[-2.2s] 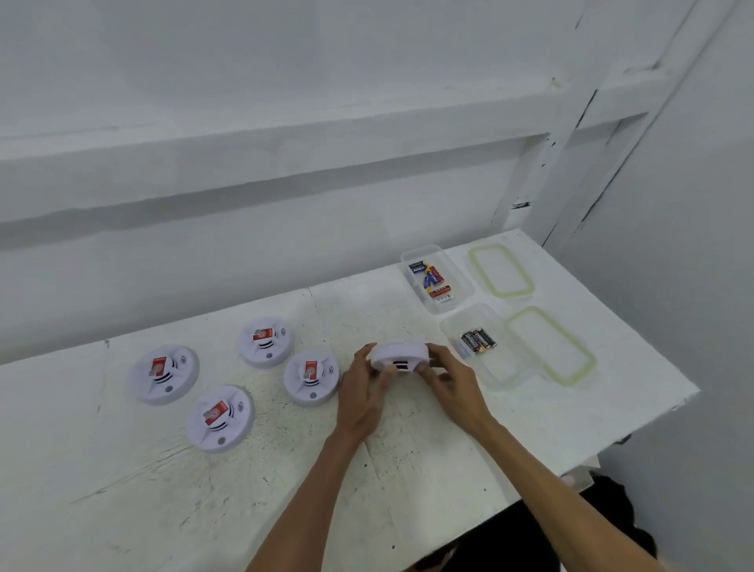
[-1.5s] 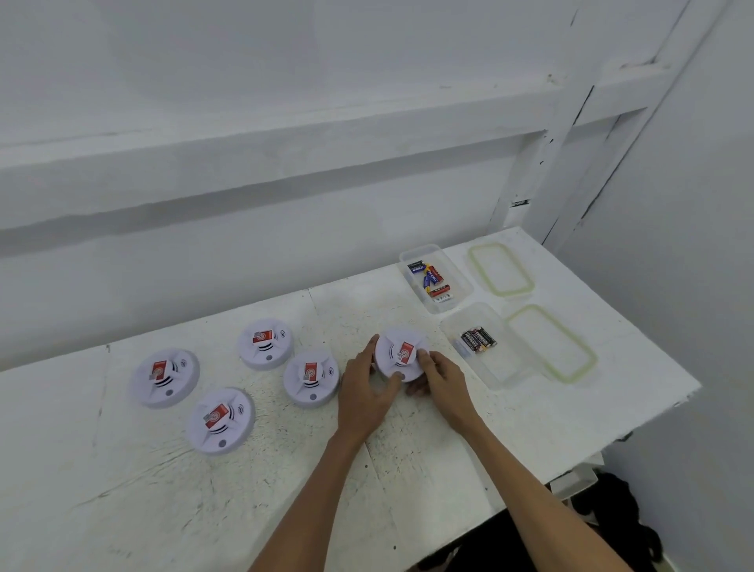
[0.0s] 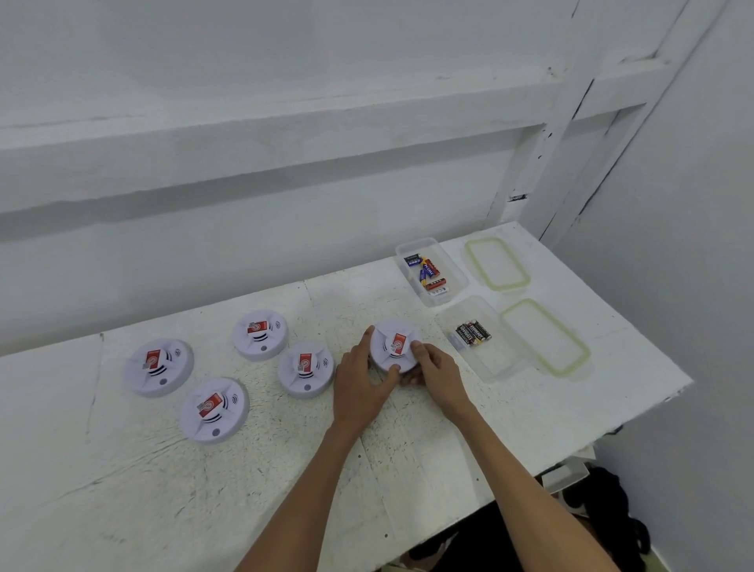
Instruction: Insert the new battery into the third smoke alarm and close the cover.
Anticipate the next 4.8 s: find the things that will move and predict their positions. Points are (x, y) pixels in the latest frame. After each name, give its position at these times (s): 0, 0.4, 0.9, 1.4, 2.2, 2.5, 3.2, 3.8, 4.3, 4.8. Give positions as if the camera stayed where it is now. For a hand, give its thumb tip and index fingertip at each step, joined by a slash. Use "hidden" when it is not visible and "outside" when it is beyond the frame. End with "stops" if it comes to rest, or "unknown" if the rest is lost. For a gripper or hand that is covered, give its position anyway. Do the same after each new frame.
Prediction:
left hand: (399, 365)/(371, 328) (396, 366)/(370, 330) (398, 365)/(370, 329) (397, 365)/(370, 329) (372, 354)/(367, 329) stops

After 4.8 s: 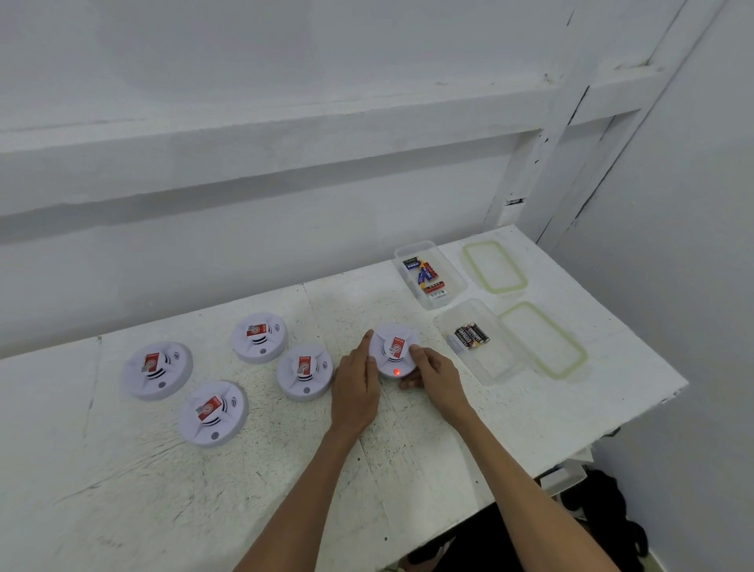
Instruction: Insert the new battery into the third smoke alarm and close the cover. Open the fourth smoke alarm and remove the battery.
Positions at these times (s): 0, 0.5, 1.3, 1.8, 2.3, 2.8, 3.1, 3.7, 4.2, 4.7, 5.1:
white round smoke alarm: (395, 350) (392, 349) (341, 321) (329, 314) stops
white round smoke alarm: (212, 413) (212, 413) (212, 413) (212, 413) (212, 413) (212, 413) (207, 413) (200, 416) (262, 356) (364, 348) (388, 368)
white mounting plate cover: hidden hidden hidden hidden hidden hidden hidden hidden (263, 358) (365, 346) (389, 365)
left hand: (370, 358)/(365, 332) (368, 355)/(364, 331) (318, 328)/(317, 305) (320, 324)/(320, 309) (320, 334)/(314, 322) (262, 350)/(256, 329) (225, 407)/(203, 378) (228, 435)/(156, 387) (263, 379)/(238, 344) (386, 374)/(350, 331) (406, 384)/(380, 358)
right hand: (414, 346)/(404, 355) (414, 346)/(402, 356) (361, 313)/(356, 331) (347, 307)/(357, 310) (346, 315)/(352, 309) (285, 335)/(277, 330) (237, 395)/(233, 371) (219, 442)/(219, 379) (287, 354)/(293, 366) (393, 344)/(388, 372) (416, 361)/(423, 397)

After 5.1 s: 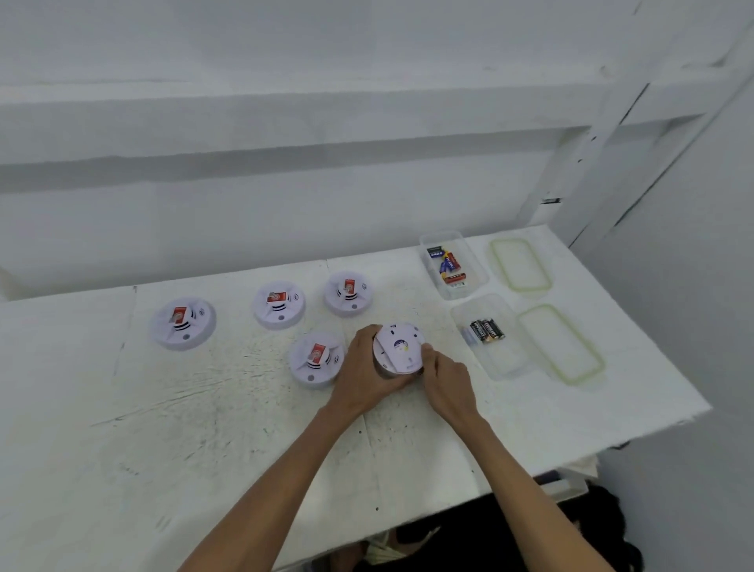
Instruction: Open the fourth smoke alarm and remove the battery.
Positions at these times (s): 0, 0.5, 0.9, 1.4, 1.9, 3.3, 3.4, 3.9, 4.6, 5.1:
white mounting plate cover: (401, 347) (402, 349) (401, 349) (401, 349) (402, 349) (439, 339) (442, 341) (444, 353) hidden hidden
left hand: (415, 367)/(392, 339) (417, 375)/(382, 324) (410, 371)/(385, 324) (411, 373)/(381, 327) (418, 380)/(378, 323) (410, 380)/(386, 328) stops
right hand: (428, 346)/(430, 382) (401, 355)/(423, 333) (394, 363)/(414, 334) (396, 364)/(409, 335) (397, 370)/(420, 342) (449, 343)/(452, 336) (452, 347)/(456, 337) (441, 373)/(444, 353) (421, 339)/(420, 342) (421, 340)/(426, 340)

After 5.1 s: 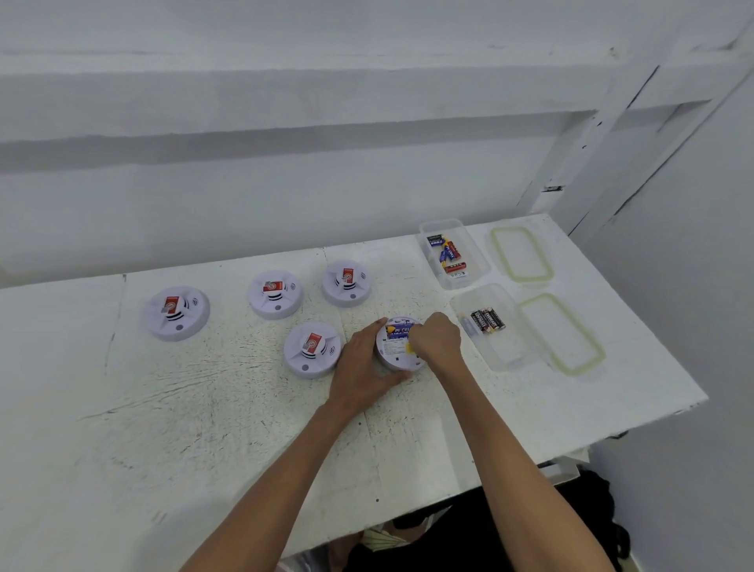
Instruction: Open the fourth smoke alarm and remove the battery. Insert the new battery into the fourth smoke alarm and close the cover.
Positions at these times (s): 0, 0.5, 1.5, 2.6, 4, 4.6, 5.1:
blue and yellow AA battery: (401, 327) (402, 327) (471, 304) (477, 317) stops
blue and yellow AA battery: (398, 334) (399, 334) (406, 329) (411, 331) (414, 327) (482, 287) hidden
right hand: (421, 331)/(426, 331) (419, 330)/(423, 336) (480, 306)/(481, 303) (424, 331)/(421, 318) (411, 329)/(419, 323) (479, 288)/(478, 281) (475, 312)/(473, 309)

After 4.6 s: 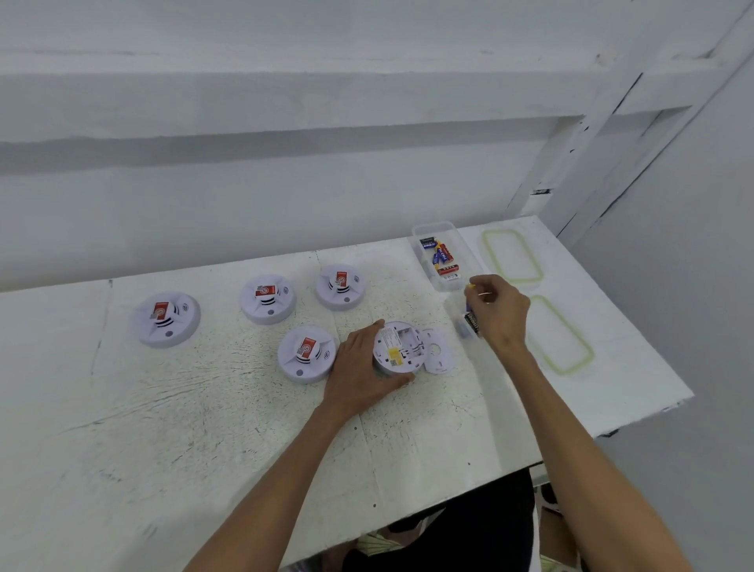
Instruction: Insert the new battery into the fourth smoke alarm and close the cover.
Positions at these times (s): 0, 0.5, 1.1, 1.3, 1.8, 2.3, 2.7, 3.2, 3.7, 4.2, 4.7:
white round smoke alarm: (398, 348) (398, 347) (395, 335) (397, 334) (398, 331) (397, 330) (396, 330) (397, 331) (397, 331) (396, 330) (399, 325)
blue and yellow AA battery: (476, 289) hidden hidden hidden (482, 318) stops
black AA battery: hidden hidden hidden hidden hidden (440, 260) (436, 256) (411, 313) (415, 320) (403, 326) (412, 318)
left hand: (413, 373)/(380, 322) (412, 372)/(382, 322) (411, 358)/(368, 309) (410, 356)/(376, 315) (411, 353)/(376, 313) (411, 351)/(375, 312) (411, 352)/(375, 312) (409, 351)/(375, 314) (408, 350)/(374, 314) (409, 351)/(377, 312) (413, 347)/(380, 311)
right hand: (473, 290)/(472, 283) (469, 314)/(467, 311) (466, 278)/(459, 273) (456, 266)/(446, 260) (445, 271)/(428, 253) (444, 265)/(437, 257) (441, 254)/(446, 246) (410, 308)/(410, 303) (406, 314)/(407, 316) (405, 324)/(408, 330) (413, 308)/(413, 312)

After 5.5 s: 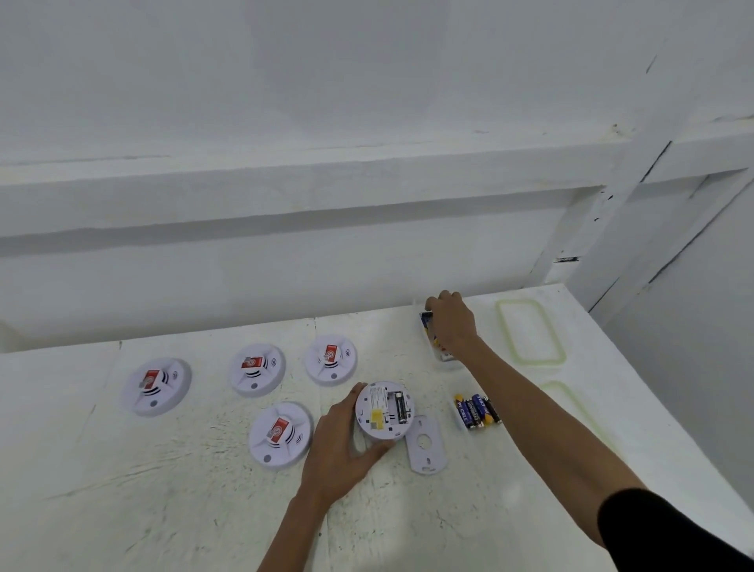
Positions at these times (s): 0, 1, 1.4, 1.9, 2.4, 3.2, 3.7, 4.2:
white round smoke alarm: (384, 410) (381, 410) (381, 410) (382, 413) (381, 412) (370, 405) stops
white mounting plate cover: (425, 443) (425, 443) (425, 443) (425, 443) (425, 443) (415, 438) (415, 435) (410, 425)
black AA battery: (402, 408) (399, 407) (399, 407) (400, 407) (398, 405) (387, 399) stops
black AA battery: (429, 315) (398, 382) (393, 409) (393, 407) (391, 405) (379, 400) stops
left hand: (395, 440)/(365, 386) (394, 439)/(366, 389) (393, 439)/(365, 391) (395, 439)/(367, 393) (394, 439)/(367, 391) (384, 428)/(359, 384) (387, 429)/(351, 383) (388, 430)/(342, 380)
right hand: (444, 321)/(435, 308) (394, 380)/(402, 379) (384, 411)/(393, 405) (394, 424)/(394, 408) (391, 418)/(400, 400) (398, 458)/(414, 389) (401, 446)/(420, 400) (385, 431)/(421, 388)

